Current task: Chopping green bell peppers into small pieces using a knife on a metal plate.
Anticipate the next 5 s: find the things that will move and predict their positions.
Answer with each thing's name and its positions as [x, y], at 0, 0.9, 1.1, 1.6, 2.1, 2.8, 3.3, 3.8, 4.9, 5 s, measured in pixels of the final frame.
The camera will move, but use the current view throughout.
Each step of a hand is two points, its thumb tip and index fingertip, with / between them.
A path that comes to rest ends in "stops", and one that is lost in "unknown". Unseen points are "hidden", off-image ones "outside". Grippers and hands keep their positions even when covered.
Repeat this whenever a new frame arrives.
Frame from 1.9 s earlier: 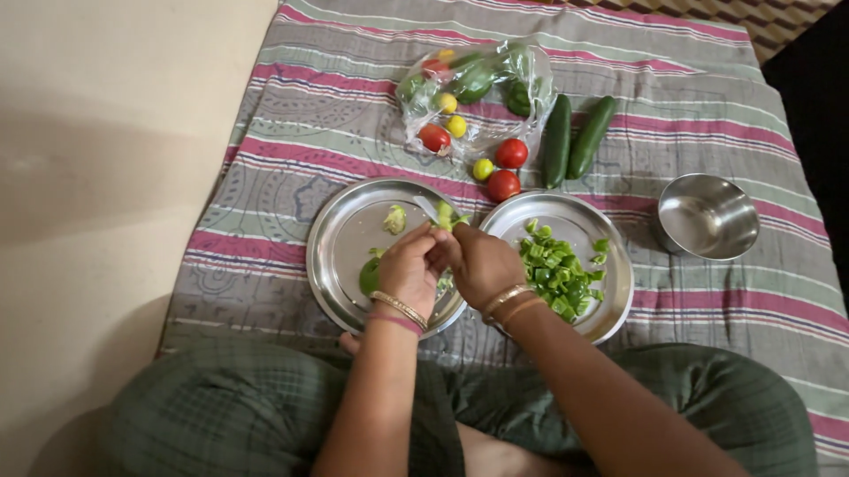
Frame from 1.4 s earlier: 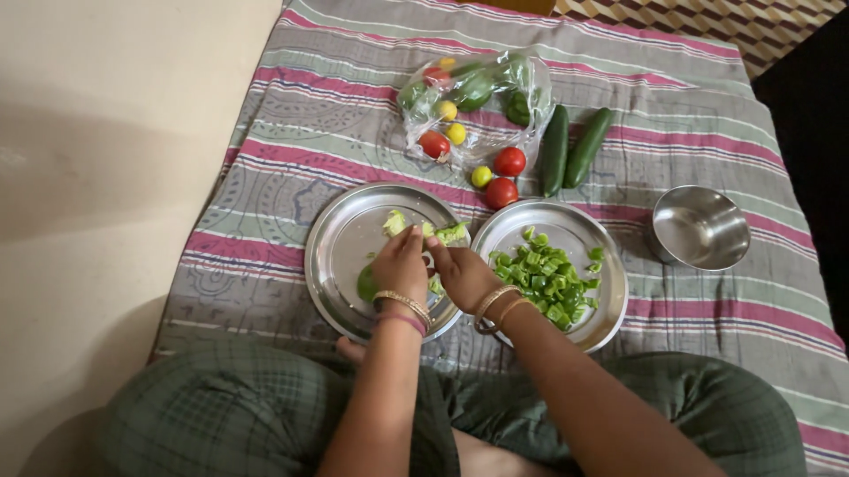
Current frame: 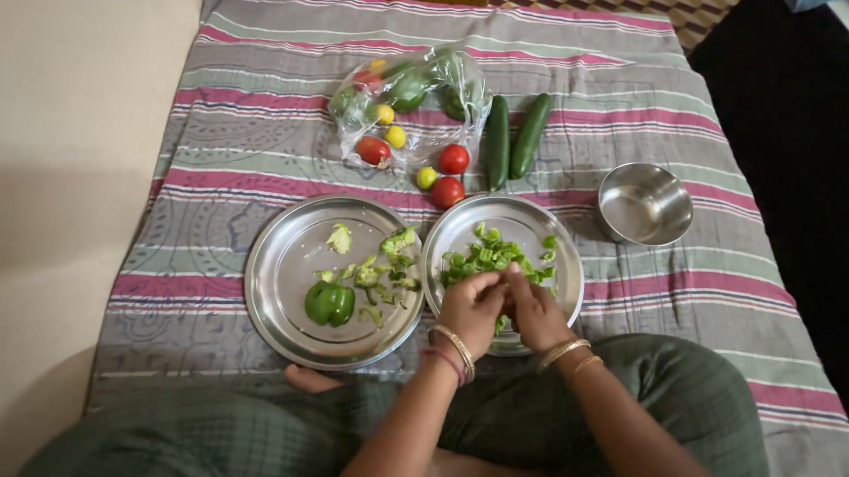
small kitchen knife: hidden hidden hidden hidden [530, 249] [449, 281] [395, 259] [387, 245] [354, 254] [353, 253]
green bell pepper half: [329, 303] [329, 303] [329, 303] [329, 303] [329, 303] [350, 288] [365, 272] [361, 271] [346, 262] [345, 261]
left hand: [505, 286]/[512, 276] [486, 284]/[487, 274] [492, 287]/[492, 281] [491, 288]/[491, 282] [425, 253]/[420, 223] [349, 286]/[308, 269] [317, 246]/[369, 262] [341, 249]/[386, 270] [287, 218]/[322, 247] [287, 219]/[325, 254]
right hand: [513, 268]/[501, 305] [524, 261]/[525, 301] [507, 268]/[497, 302] [502, 276]/[496, 308] [535, 259]/[521, 274] [456, 309]/[461, 281] [376, 292]/[399, 261] [383, 278]/[408, 268] [340, 280]/[381, 269] [342, 280]/[384, 272]

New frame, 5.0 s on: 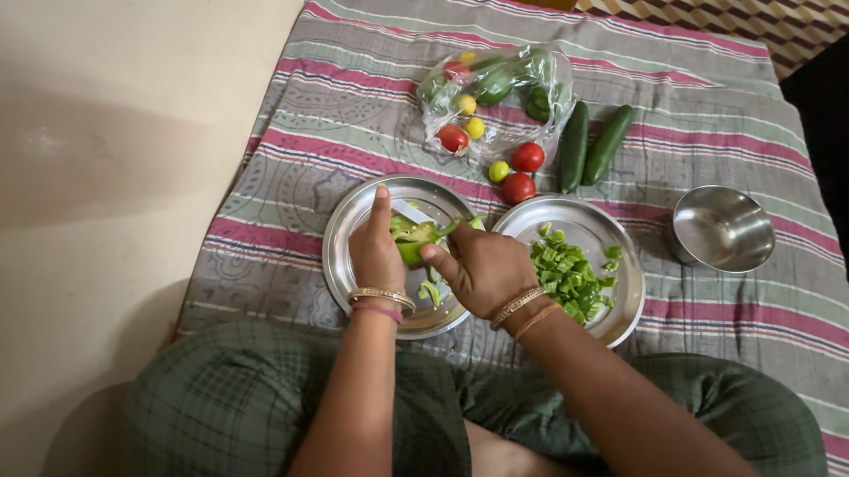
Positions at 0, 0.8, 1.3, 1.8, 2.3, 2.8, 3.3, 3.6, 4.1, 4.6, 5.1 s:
small kitchen knife: [435, 229] hidden hidden [442, 222] [464, 217] [442, 224] [443, 219] [433, 229] [447, 222] [461, 215] hidden
green bell pepper half: [414, 240] [426, 222] [438, 230] [436, 230] [439, 221] [442, 232] [441, 230] [434, 231] [435, 227] [426, 225] [429, 211]
left hand: [378, 189]/[403, 228] [434, 199]/[419, 198] [407, 192]/[428, 197] [411, 200]/[426, 211] [403, 190]/[422, 211] [418, 192]/[440, 213] [431, 213]/[437, 212] [394, 197]/[433, 215] [399, 194]/[426, 214] [397, 197]/[423, 211] [443, 225]/[418, 210]
right hand: [426, 251]/[458, 252] [443, 239]/[440, 253] [454, 227]/[479, 265] [442, 240]/[462, 256] [445, 238]/[478, 247] [451, 238]/[453, 257] [437, 253]/[464, 224] [434, 258]/[468, 273] [445, 244]/[458, 282] [460, 231]/[453, 260] [466, 223]/[460, 259]

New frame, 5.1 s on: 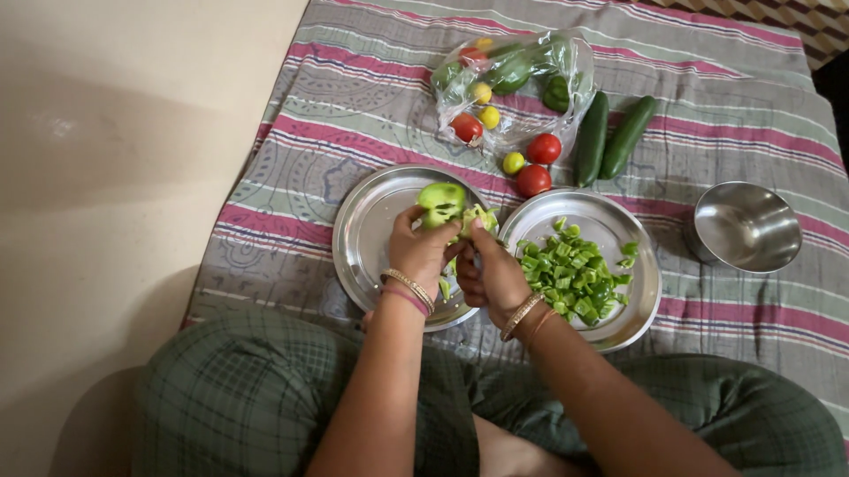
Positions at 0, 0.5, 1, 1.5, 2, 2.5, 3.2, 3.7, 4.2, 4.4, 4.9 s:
small kitchen knife: hidden hidden hidden hidden [508, 220] [495, 237] hidden hidden hidden [567, 268] [522, 231]
green bell pepper half: [440, 207] [434, 214] [436, 214] [454, 219] [468, 226] [468, 239] [552, 256] [537, 268] [530, 270] [533, 271] [492, 250]
left hand: [455, 221]/[429, 205] [450, 237]/[424, 214] [448, 237]/[427, 216] [471, 243]/[446, 221] [465, 234]/[459, 223] [497, 245]/[476, 235] [540, 243]/[540, 243] [559, 270]/[531, 251] [538, 279]/[524, 251] [523, 256]/[525, 250] [468, 206]/[491, 225]
right hand: [479, 219]/[471, 257] [466, 233]/[473, 274] [471, 223]/[462, 270] [544, 257]/[547, 244] [494, 233]/[511, 224] [474, 270]/[507, 244] [566, 274]/[554, 296] [566, 279]/[550, 311] [553, 294]/[549, 319] [567, 277]/[563, 306] [494, 282]/[531, 235]

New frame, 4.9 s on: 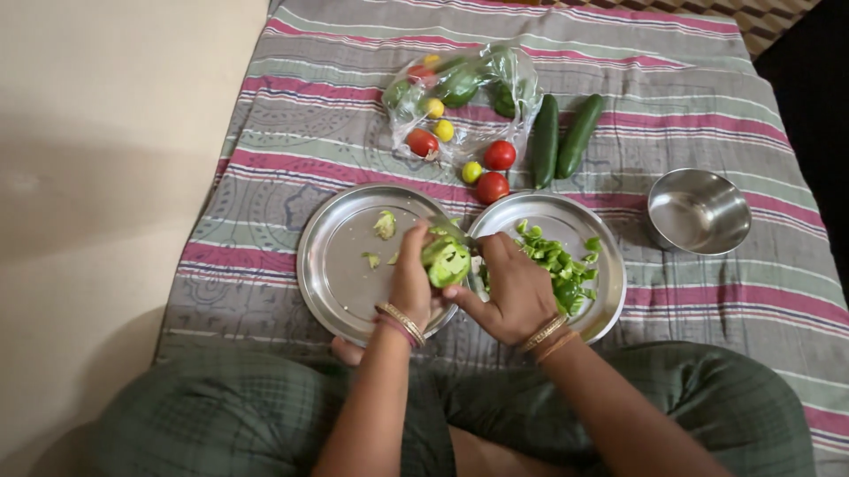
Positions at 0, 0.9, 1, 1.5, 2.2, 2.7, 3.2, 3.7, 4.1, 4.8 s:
small kitchen knife: [467, 240] [466, 258] [475, 258] [492, 279] [512, 305] [500, 256] [468, 220] [455, 225] [448, 218] [419, 233]
green bell pepper half: [447, 260] [477, 266] [485, 267] [488, 283] [495, 280] [469, 259] [448, 233] [446, 233] [442, 231] [429, 231]
left hand: [419, 220]/[444, 235] [453, 259]/[464, 255] [461, 264]/[464, 258] [482, 282]/[477, 264] [486, 285]/[479, 261] [477, 262]/[463, 242] [455, 240]/[441, 229] [442, 233]/[446, 221] [434, 227]/[438, 215] [420, 229]/[431, 224]
right hand: [445, 291]/[478, 242] [487, 285]/[479, 282] [486, 291]/[478, 285] [503, 293]/[488, 315] [518, 281]/[517, 331] [487, 271]/[493, 292] [459, 244]/[483, 232] [452, 242]/[482, 248] [448, 231]/[475, 247] [428, 242]/[434, 263]

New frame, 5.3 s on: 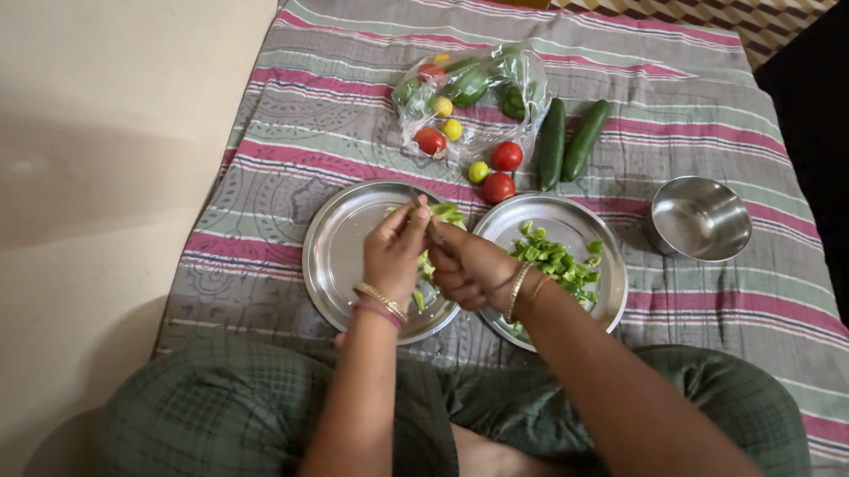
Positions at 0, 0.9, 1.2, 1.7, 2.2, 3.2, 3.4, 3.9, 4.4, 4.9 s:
small kitchen knife: [435, 235] [453, 236] [491, 231] [559, 261] [562, 262] [568, 265] [565, 259] [549, 261] [560, 258] hidden
green bell pepper half: [422, 216] [387, 223] [443, 234] [550, 278] [551, 250] [553, 266] [556, 267] [557, 269] [557, 270] hidden
left hand: [425, 212]/[427, 199] [381, 215]/[370, 201] [427, 221]/[415, 217] [536, 266]/[528, 260] [550, 257]/[537, 245] [538, 262]/[536, 253] [536, 262]/[540, 257] [540, 265]/[541, 258] [536, 266]/[550, 262] [544, 259]/[553, 251]
right hand: [437, 216]/[462, 266] [431, 243]/[474, 264] [467, 253]/[498, 259] [546, 285]/[569, 289] [565, 262]/[565, 293] [551, 271]/[567, 289] [551, 274]/[568, 287] [558, 270]/[557, 290] [556, 273]/[550, 277] [564, 265]/[555, 296]

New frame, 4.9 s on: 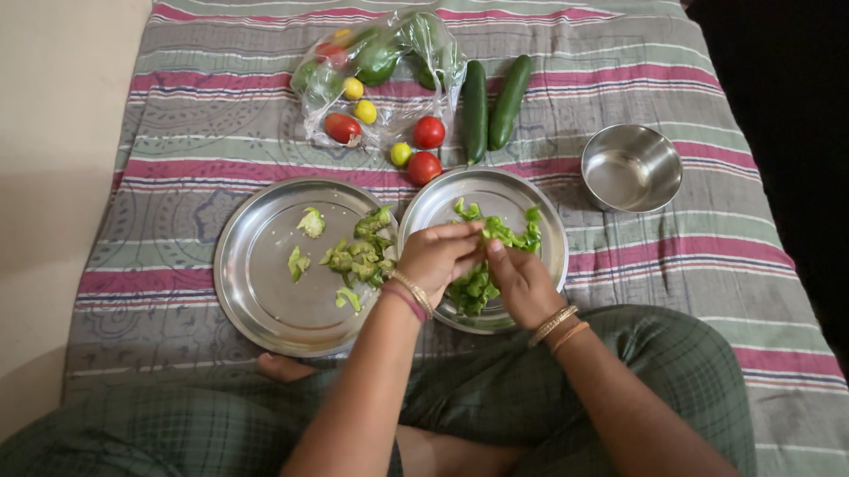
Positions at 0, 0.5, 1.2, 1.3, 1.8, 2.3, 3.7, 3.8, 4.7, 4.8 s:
small kitchen knife: hidden hidden [497, 248] [495, 245] [491, 245] [410, 228] [327, 258] [322, 257] [383, 228] [390, 236]
curved green bell pepper chunk: hidden [448, 261] [459, 269] [462, 267] [455, 248] [406, 234] [312, 217] [305, 218] hidden hidden
left hand: [475, 241]/[485, 231] [441, 283]/[433, 241] [446, 271]/[455, 246] [455, 269]/[455, 241] [459, 252]/[458, 257] [392, 238]/[398, 229] [311, 232]/[331, 206] [306, 232]/[322, 202] [340, 270]/[329, 252] [345, 287]/[333, 270]
right hand: [493, 245]/[490, 279] [521, 225]/[516, 265] [474, 275]/[484, 270] [474, 274]/[484, 270] [474, 266]/[480, 274] [396, 266]/[423, 229] [332, 242]/[355, 286] [327, 238]/[353, 286] [378, 234]/[389, 273] [382, 243]/[396, 275]

